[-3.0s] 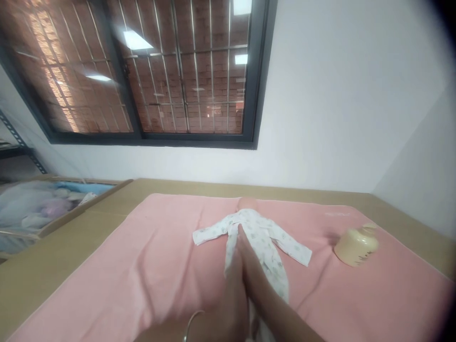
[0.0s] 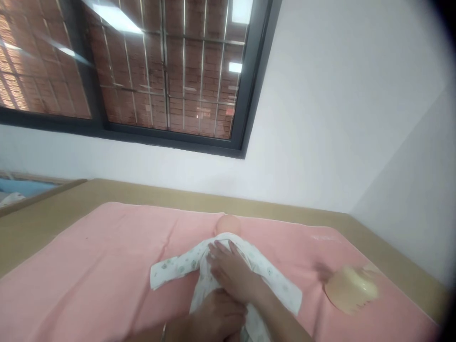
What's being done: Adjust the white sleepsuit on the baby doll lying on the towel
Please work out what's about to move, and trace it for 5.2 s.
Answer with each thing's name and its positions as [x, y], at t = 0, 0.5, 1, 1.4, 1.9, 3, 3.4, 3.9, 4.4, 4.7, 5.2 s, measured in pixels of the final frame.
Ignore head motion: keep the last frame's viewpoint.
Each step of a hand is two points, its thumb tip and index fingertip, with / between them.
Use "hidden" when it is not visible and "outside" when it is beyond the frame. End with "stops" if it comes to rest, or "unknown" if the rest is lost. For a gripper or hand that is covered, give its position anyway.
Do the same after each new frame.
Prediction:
baby doll in white patterned sleepsuit: [229, 283] [227, 284] [223, 287] [225, 284] [225, 282] [225, 283] [227, 283] [230, 286] [231, 290] [230, 291] [233, 295]
right hand: [214, 269]/[205, 260] [220, 268]/[207, 263] [212, 269]/[207, 253] [216, 286]/[210, 264] [225, 272]/[230, 247] [211, 278]/[202, 268] [228, 278]/[226, 255] [235, 248]/[236, 252] [235, 236]/[237, 247] [234, 238]/[241, 245] [233, 237]/[237, 252]

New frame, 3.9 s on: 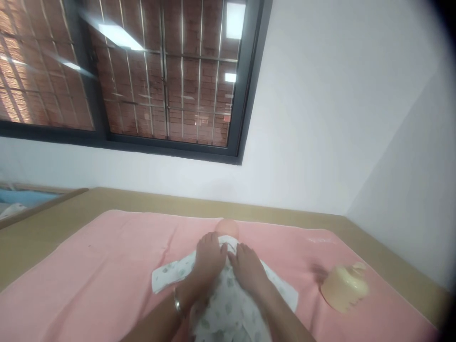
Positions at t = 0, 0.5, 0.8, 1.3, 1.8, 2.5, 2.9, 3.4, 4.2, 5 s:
baby doll in white patterned sleepsuit: [228, 287] [231, 290] [230, 292] [232, 296] [231, 300] [229, 297] [232, 300] [233, 301] [227, 300] [231, 301]
left hand: [223, 245]/[220, 241] [222, 245]/[217, 249] [223, 244]/[218, 248] [225, 255]/[223, 255] [222, 254]/[220, 257] [222, 246]/[218, 252] [224, 248]/[219, 254] [221, 258]/[219, 262] [222, 250]/[219, 256] [221, 256]/[220, 261]
right hand: [233, 251]/[235, 255] [233, 239]/[235, 250] [232, 241]/[239, 248] [231, 240]/[235, 255] [230, 242]/[235, 256] [232, 242]/[236, 257] [233, 243]/[237, 255] [234, 241]/[237, 253] [227, 244]/[233, 260] [230, 243]/[235, 257]

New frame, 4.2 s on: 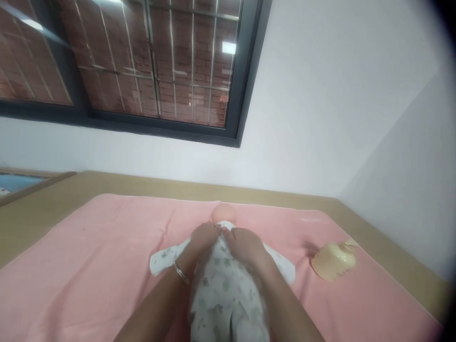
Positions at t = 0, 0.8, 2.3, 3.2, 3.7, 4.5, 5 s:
right hand: [225, 226]/[230, 240] [228, 225]/[232, 237] [227, 225]/[231, 238] [225, 228]/[231, 242] [225, 227]/[232, 239] [228, 220]/[232, 228] [230, 220]/[233, 229]

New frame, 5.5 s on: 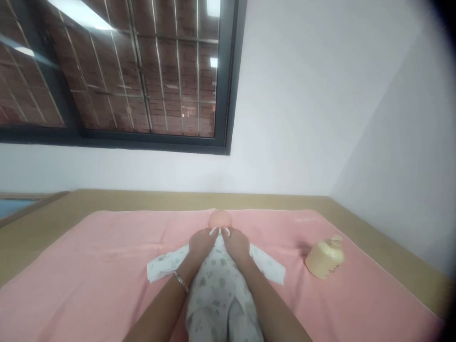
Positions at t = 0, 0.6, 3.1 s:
left hand: [217, 227]/[212, 235] [216, 234]/[212, 239] [218, 245]/[216, 245]

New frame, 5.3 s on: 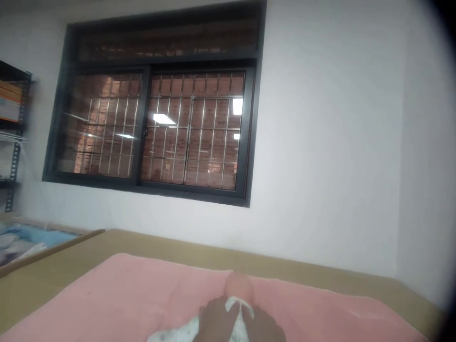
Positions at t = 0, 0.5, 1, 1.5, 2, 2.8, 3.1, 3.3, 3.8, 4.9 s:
baby doll in white patterned sleepsuit: [238, 331] outside outside outside outside outside outside outside outside outside
left hand: [235, 300]/[230, 308] [235, 304]/[229, 316] [237, 302]/[234, 310] [237, 306]/[232, 316] [245, 306]/[235, 314] [243, 309]/[236, 317] [241, 305]/[236, 316] [243, 309]/[236, 315] unknown
right hand: [246, 308]/[248, 318] [246, 325]/[241, 325] [245, 309]/[250, 323] [243, 305]/[248, 326] [249, 301]/[256, 327] [250, 304]/[255, 327] [253, 316]/[254, 331] [253, 313]/[254, 328] [249, 308]/[253, 324] [248, 303]/[256, 319]

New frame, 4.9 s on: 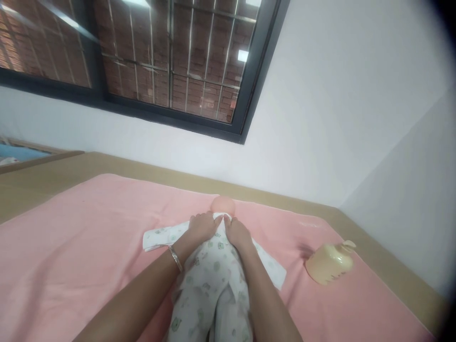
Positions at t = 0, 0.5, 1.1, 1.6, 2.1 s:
left hand: [222, 216]/[213, 219] [226, 231]/[225, 223] [234, 295]/[243, 295] [235, 298]/[234, 298] [236, 298]/[233, 299]
right hand: [226, 216]/[230, 225] [240, 212]/[237, 212] [202, 231]/[200, 213] [208, 233]/[209, 211] [211, 235]/[212, 214]

